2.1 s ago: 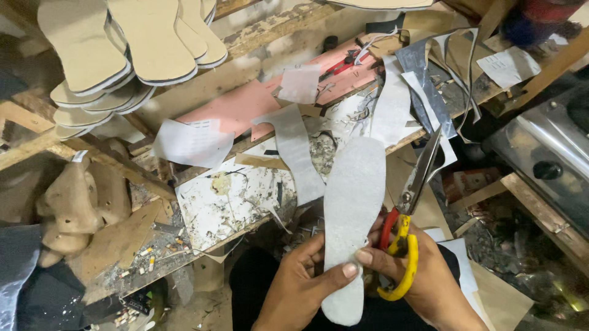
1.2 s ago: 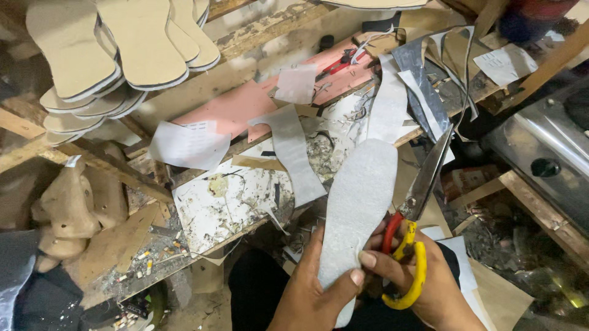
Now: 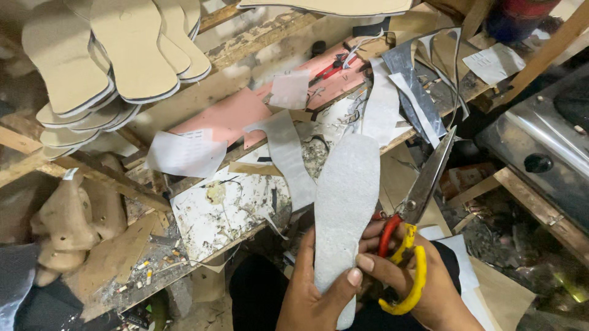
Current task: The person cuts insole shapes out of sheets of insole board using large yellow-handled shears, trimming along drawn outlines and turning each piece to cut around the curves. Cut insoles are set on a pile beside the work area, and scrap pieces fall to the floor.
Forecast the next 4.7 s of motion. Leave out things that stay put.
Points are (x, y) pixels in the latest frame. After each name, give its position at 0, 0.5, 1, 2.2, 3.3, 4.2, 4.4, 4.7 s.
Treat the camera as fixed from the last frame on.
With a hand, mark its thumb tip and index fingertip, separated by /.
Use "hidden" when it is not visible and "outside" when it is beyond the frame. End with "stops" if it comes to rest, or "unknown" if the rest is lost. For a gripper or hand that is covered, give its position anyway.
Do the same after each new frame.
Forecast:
large yellow-handled shears: (409, 216) (433, 231) (435, 238) (400, 282) (390, 236) (374, 292) (374, 295) (380, 300)
trimmed tan insole with white backing: (343, 225) (373, 240) (354, 252) (297, 237) (334, 277) (322, 289) stops
left hand: (358, 268)/(336, 219) (390, 280)/(363, 235) (376, 316)/(348, 250) (301, 274)/(285, 240) (318, 275)/(339, 250) (304, 278)/(300, 254) (304, 276)/(300, 256) (304, 275)/(303, 251)
right hand: (366, 262)/(367, 239) (392, 267)/(393, 248) (379, 284)/(380, 260) (384, 313)/(393, 271) (353, 271)/(360, 238) outside/(391, 271) outside/(390, 270) (386, 327)/(387, 287)

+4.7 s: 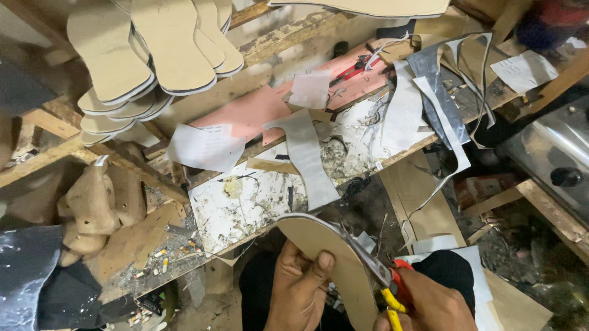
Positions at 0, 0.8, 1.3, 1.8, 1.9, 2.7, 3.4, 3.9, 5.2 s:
large yellow-handled shears: (387, 283) (422, 261) (423, 267) (390, 267) (392, 266) (452, 232) (413, 274) (392, 307) (396, 309)
trimmed tan insole with white backing: (339, 267) (341, 201) outside (86, 38) stops
tan insole board piece with drawn outline: (306, 156) (306, 156) (306, 156) (306, 156) (306, 156) (342, 225) (298, 189) (292, 198) (285, 197)
left hand: (327, 249)/(326, 232) (356, 263)/(349, 243) (104, 67)/(105, 55) (227, 102)/(214, 85) (303, 159)/(296, 136) (257, 170)/(265, 164) (335, 224)/(313, 187) (337, 240)/(317, 207) (339, 254)/(317, 216)
right hand: (391, 306)/(394, 273) (381, 280)/(391, 260) (390, 278)/(401, 264) (385, 287)/(392, 255) (389, 282)/(398, 253) (423, 254)/(431, 231) (394, 295)/(399, 267) (362, 320)/(365, 295) (387, 319)/(387, 308)

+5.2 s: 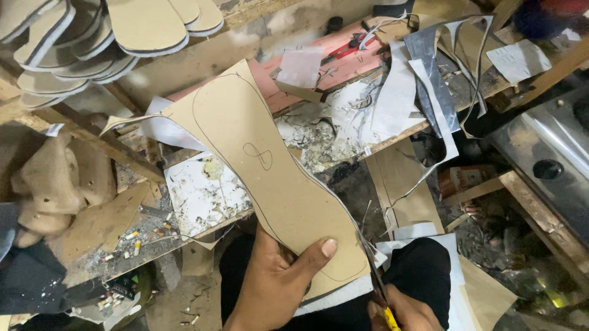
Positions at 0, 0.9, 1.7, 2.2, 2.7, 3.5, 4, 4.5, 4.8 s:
large yellow-handled shears: (380, 292) (385, 287) (381, 287) (377, 289) (371, 290) (367, 284) (370, 278) (366, 259) (368, 259)
tan insole board piece with drawn outline: (276, 184) (309, 200) (319, 207) (307, 224) (314, 237) (322, 254) (323, 256) (332, 265) (329, 262)
left hand: (329, 242)/(306, 203) (341, 260)/(320, 216) (342, 269)/(320, 213) (308, 230)/(306, 207) (313, 232)/(314, 209) (336, 255)/(329, 230) (339, 257)/(330, 224) (329, 238)/(328, 221) (326, 235)/(324, 223)
right hand: (371, 302)/(371, 291) (380, 311)/(366, 272) (376, 310)/(366, 281) (375, 309)/(372, 296) (368, 307)/(355, 282) (357, 307)/(350, 264) (361, 308)/(352, 265) (359, 302)/(346, 256) (361, 296)/(351, 257)

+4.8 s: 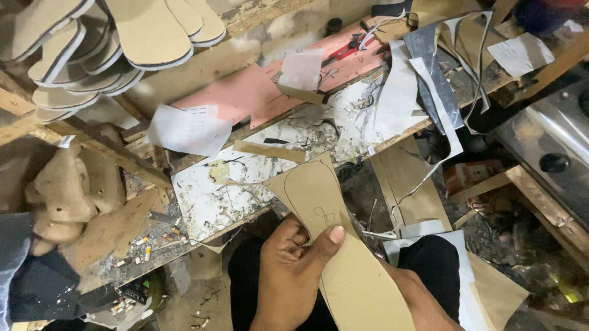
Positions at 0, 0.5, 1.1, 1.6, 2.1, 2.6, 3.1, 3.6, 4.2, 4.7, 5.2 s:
large yellow-handled shears: (377, 255) (380, 257) (375, 247) (380, 258) (383, 255) (391, 256) (400, 272) (413, 266) (405, 232) (378, 253) (378, 248)
tan insole board piece with drawn outline: (342, 256) (347, 262) (360, 277) (363, 288) (357, 293) (336, 303) (303, 308) (293, 300) (278, 180) (254, 212) (252, 210)
left hand: (336, 232)/(333, 221) (331, 232)/(324, 213) (349, 242)/(347, 229) (348, 234)/(348, 225) (353, 239)/(353, 233) (350, 245)/(353, 240) (338, 256)/(341, 250) (335, 257)/(337, 248) (343, 233)/(332, 210) (343, 213)/(315, 197) (341, 205)/(313, 188)
right hand: (373, 292)/(361, 254) (372, 295)/(359, 263) (374, 290)/(362, 252) (367, 278)/(358, 237) (377, 279)/(363, 243) (377, 280)/(369, 244) (400, 294)/(396, 282) (403, 286)/(404, 277) (368, 258)/(364, 242) (357, 275)/(352, 257) (356, 259)/(354, 260)

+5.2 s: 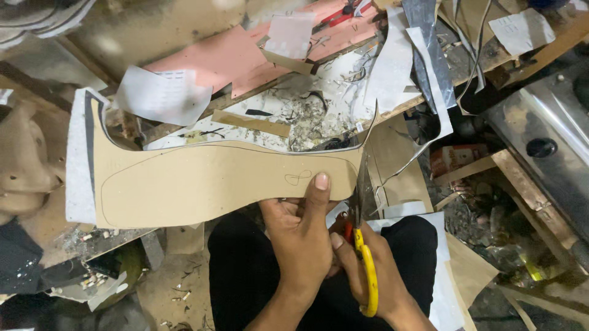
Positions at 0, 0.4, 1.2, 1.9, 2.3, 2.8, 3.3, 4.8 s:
large yellow-handled shears: (357, 228) (359, 226) (369, 231) (369, 239) (368, 245) (365, 251) (362, 247) (360, 251)
tan insole board piece with drawn outline: (221, 184) (216, 180) (209, 180) (199, 134) (213, 103) (243, 104) (267, 122) (275, 150)
left hand: (319, 182)/(291, 163) (318, 180)/(291, 163) (326, 193)/(307, 175) (322, 195)/(308, 174) (318, 192)/(310, 165) (311, 196)/(304, 177) (326, 215)/(322, 188) (317, 205)/(313, 189)
right hand: (334, 239)/(331, 239) (334, 241)/(331, 240) (340, 243)/(337, 243) (349, 256)/(346, 244) (355, 265)/(351, 250) (356, 275)/(349, 259) (347, 269)/(342, 259) (346, 275)/(333, 261)

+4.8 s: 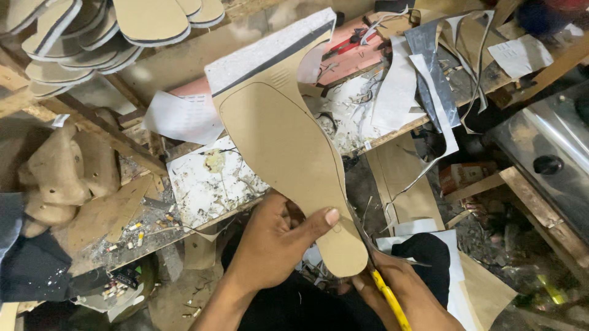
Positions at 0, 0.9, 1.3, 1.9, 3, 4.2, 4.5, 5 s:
large yellow-handled shears: (372, 262) (382, 269) (381, 258) (360, 247) (362, 244) (365, 248) (368, 244) (374, 249)
tan insole board piece with drawn outline: (293, 165) (307, 187) (318, 202) (303, 208) (322, 238) (327, 258) (323, 264) (313, 267)
left hand: (331, 215)/(327, 200) (346, 230)/(336, 204) (332, 212)/(321, 187) (309, 190)/(299, 175) (322, 198)/(318, 176) (322, 202)/(328, 193) (328, 207)/(333, 197) (330, 217)/(339, 207)
right hand: (359, 285)/(346, 272) (368, 272)/(355, 252) (359, 268)/(347, 249) (354, 272)/(358, 260) (356, 266)/(354, 254) (352, 271)/(346, 247) (353, 265)/(349, 246) (362, 270)/(361, 259)

